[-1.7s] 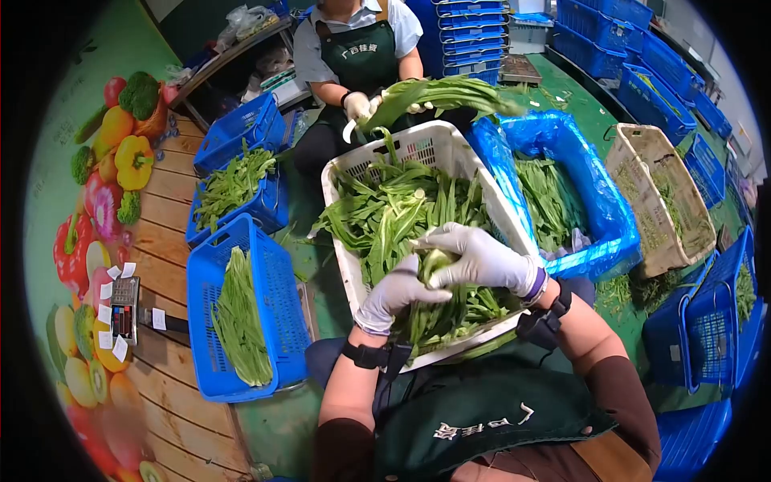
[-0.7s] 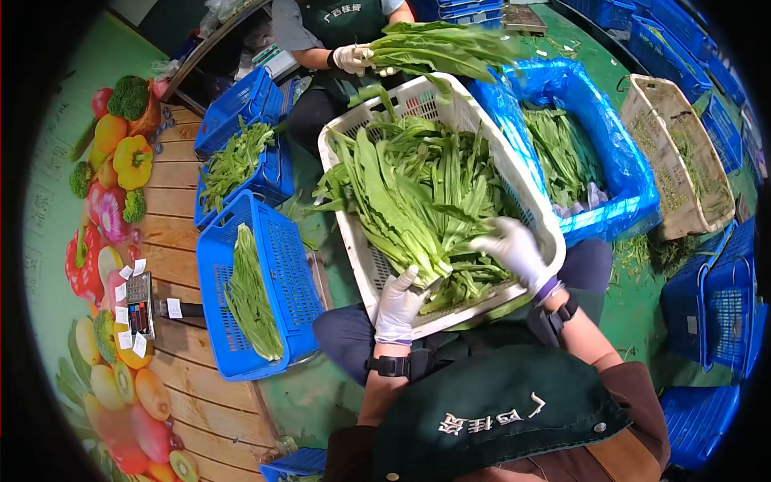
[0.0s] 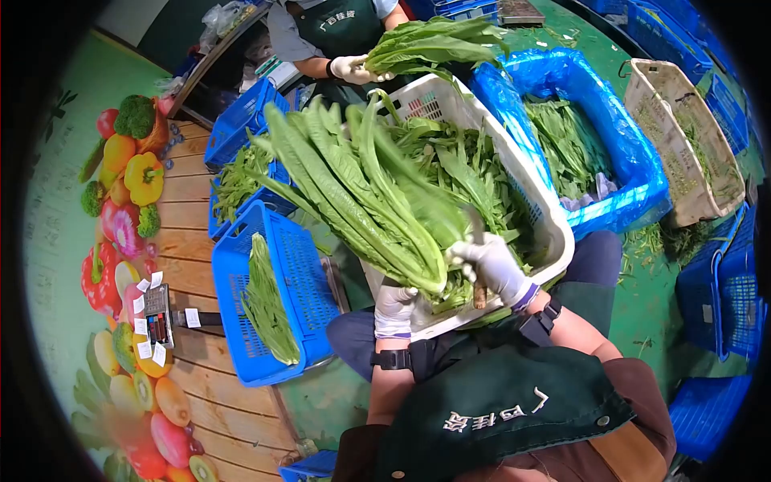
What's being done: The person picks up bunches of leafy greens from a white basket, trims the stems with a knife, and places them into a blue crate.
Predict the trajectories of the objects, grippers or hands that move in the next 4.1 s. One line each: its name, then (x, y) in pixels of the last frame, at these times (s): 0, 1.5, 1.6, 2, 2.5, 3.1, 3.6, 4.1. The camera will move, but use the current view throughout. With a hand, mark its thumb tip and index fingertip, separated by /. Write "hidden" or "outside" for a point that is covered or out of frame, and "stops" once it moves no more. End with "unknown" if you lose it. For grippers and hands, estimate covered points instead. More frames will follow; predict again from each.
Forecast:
bunch of leafy greens: (361, 199) (368, 219) (362, 228) (354, 251) (348, 225) (351, 240) (374, 224) (357, 237)
small wooden-handled knife: (477, 255) (459, 242) (459, 241) (473, 244) (438, 263) (446, 253) (444, 252) (469, 246)
left hand: (413, 292)/(411, 252) (393, 262)/(404, 241) (396, 264)/(404, 242) (388, 271)/(397, 246) (380, 265)/(391, 246) (369, 255)/(386, 231) (393, 253)/(389, 233) (367, 257)/(375, 237)
right hand: (454, 251)/(456, 253) (446, 251)/(453, 250) (448, 244)/(457, 245) (461, 223)/(461, 227) (432, 272)/(437, 257) (428, 261)/(428, 241) (428, 268)/(437, 239) (445, 241)/(450, 247)

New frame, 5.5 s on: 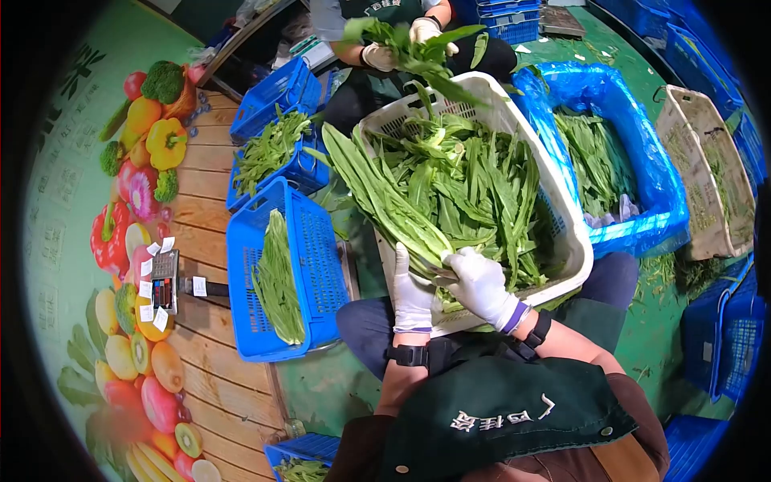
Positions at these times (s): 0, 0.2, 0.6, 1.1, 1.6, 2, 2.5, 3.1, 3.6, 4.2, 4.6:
bunch of leafy greens: (388, 207) (383, 195) (388, 191) (398, 220) (386, 202) (393, 210) (403, 216) (388, 222) (384, 226) (436, 234) (430, 237)
small wooden-handled knife: (443, 274) (445, 276) (447, 266) (479, 241) (438, 263) (449, 259) (453, 270) (459, 265) (472, 252) (497, 224) (481, 225)
left hand: (397, 247)/(416, 231) (396, 247)/(406, 230) (406, 245)/(400, 226) (392, 242)/(410, 226) (391, 241)/(412, 223) (405, 242)/(412, 228) (413, 250)/(428, 240) (371, 254)/(413, 231) (386, 253)/(406, 236) (421, 262)/(427, 248) (416, 274)/(426, 257)
right hand: (448, 276)/(449, 262) (446, 278)/(449, 265) (447, 270)/(450, 255) (457, 251)/(467, 249) (445, 268)/(452, 258) (452, 263)/(460, 254) (450, 268)/(457, 262) (442, 281)/(450, 252) (447, 268)/(459, 235) (472, 232)/(485, 209) (457, 243)/(464, 211)

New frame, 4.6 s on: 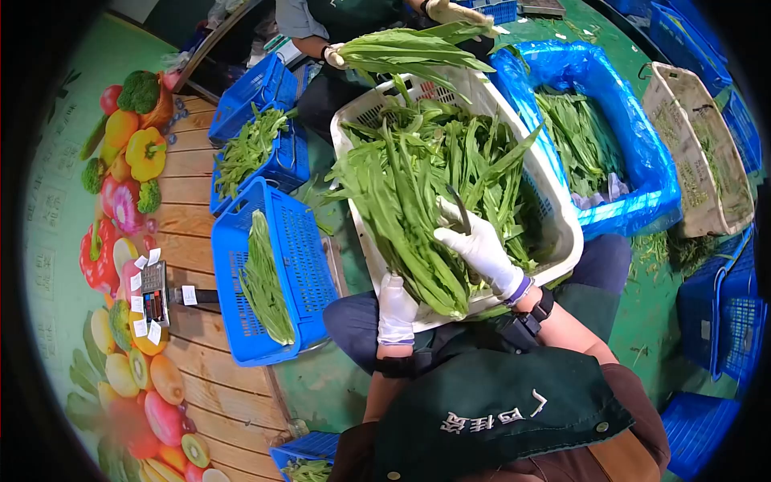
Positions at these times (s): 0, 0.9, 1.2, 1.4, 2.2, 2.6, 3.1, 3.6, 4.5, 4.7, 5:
bunch of leafy greens: (410, 229) (422, 230) (426, 235) (427, 237) (373, 235) (340, 250) (272, 306) (269, 277) hidden hidden hidden
small wooden-handled knife: (461, 214) (463, 223) (471, 226) (473, 231) hidden hidden hidden (443, 259) (541, 251) (630, 213) (657, 184)
left hand: (398, 269)/(408, 250) (420, 255)/(426, 256) (407, 251)/(417, 248) (412, 253)/(420, 252) (343, 264)/(386, 232) (334, 282)/(372, 254) (274, 332)/(291, 314) (271, 303)/(266, 302) (327, 243)/(314, 223) (448, 223)/(442, 194) (580, 196)/(573, 177)
right hand: (436, 236)/(443, 201) (436, 234)/(456, 195) (448, 233)/(451, 217) (450, 233)/(453, 223) (416, 319)/(415, 257) (401, 340)/(386, 293) (377, 299)/(375, 283) (428, 260)/(432, 253) (521, 227)/(517, 229) (621, 186)/(615, 196) (654, 163)/(648, 161)

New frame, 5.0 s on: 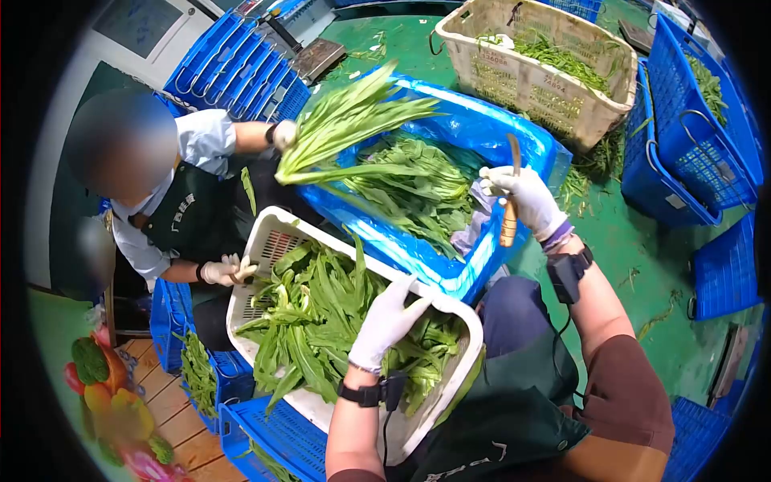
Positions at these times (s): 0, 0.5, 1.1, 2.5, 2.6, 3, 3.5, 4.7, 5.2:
bunch of leafy greens: hidden (408, 172) (399, 180) (402, 159) (400, 165) (393, 181) (396, 174) (417, 275) (410, 271)
left hand: (430, 301)/(415, 277) (425, 198)/(415, 213) (406, 203)/(410, 208) (422, 186)/(417, 184) (418, 199)/(399, 191) (336, 225)/(339, 215) (397, 193)/(410, 210) (370, 378)/(328, 366) (377, 319)/(372, 316)
right hand: (492, 175)/(485, 177) (422, 178)/(427, 182) (395, 194)/(408, 195) (393, 188)/(401, 193) (395, 190)/(402, 189) (397, 185)/(407, 180) (422, 163)/(430, 161) (444, 203)/(454, 196) (444, 181)/(444, 178)

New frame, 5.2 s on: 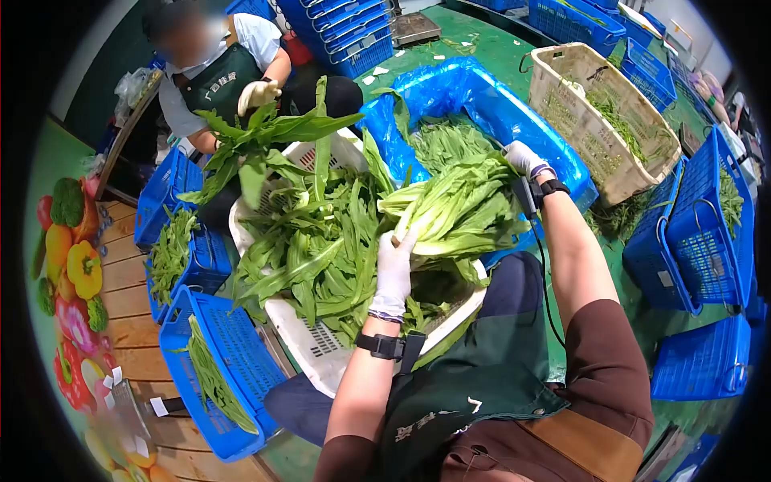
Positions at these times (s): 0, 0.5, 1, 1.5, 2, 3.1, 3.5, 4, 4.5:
small wooden-handled knife: hidden (608, 117) (316, 309) (291, 330) (326, 289) (376, 293) (328, 350) (349, 317) (323, 349)
bunch of leafy greens: (452, 211) (402, 192) (316, 349) (312, 374) (303, 394) (273, 313) (259, 311) (266, 327) (273, 303)
left hand: (416, 232)/(407, 231) (301, 238)/(295, 213) (281, 333)/(266, 286) (302, 356)/(293, 306) (298, 384)/(299, 347) (287, 352)/(300, 319) (296, 345)/(300, 328) (270, 348)/(281, 319) (292, 342)/(301, 321)
right hand: (500, 161)/(500, 160) (607, 111)/(605, 97) (306, 348)/(294, 290) (311, 308)/(255, 285) (351, 282)/(317, 260) (363, 308)/(369, 270) (323, 357)/(334, 341) (325, 317)/(338, 323) (323, 356)/(322, 345)

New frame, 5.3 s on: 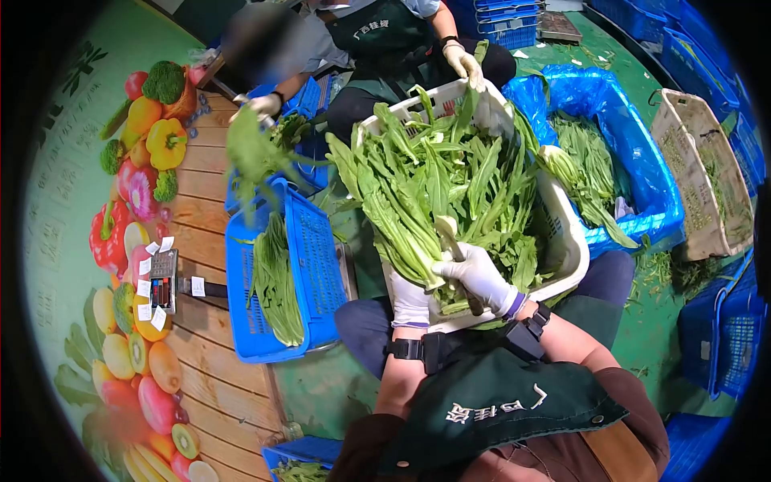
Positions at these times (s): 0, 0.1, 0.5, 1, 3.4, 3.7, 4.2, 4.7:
small wooden-handled knife: (460, 263) (460, 261) (461, 245) (435, 269) (496, 219) (448, 241) (454, 242) (474, 250)
bunch of leafy greens: (395, 211) (396, 211) (398, 218) (393, 211) (386, 213) (389, 197) (370, 204) (394, 214)
left hand: (429, 254)/(422, 233) (437, 256)/(423, 233) (421, 252)/(415, 231) (415, 254)/(421, 245) (390, 236)/(401, 220) (388, 229)/(397, 221) (376, 234)/(390, 214) (397, 234)/(409, 222)
right hand: (435, 267)/(442, 266) (437, 263)/(444, 264) (443, 257)/(452, 261) (429, 281)/(443, 265) (471, 237)/(484, 211) (431, 251)/(440, 228) (437, 251)/(446, 228) (460, 237)/(457, 238)

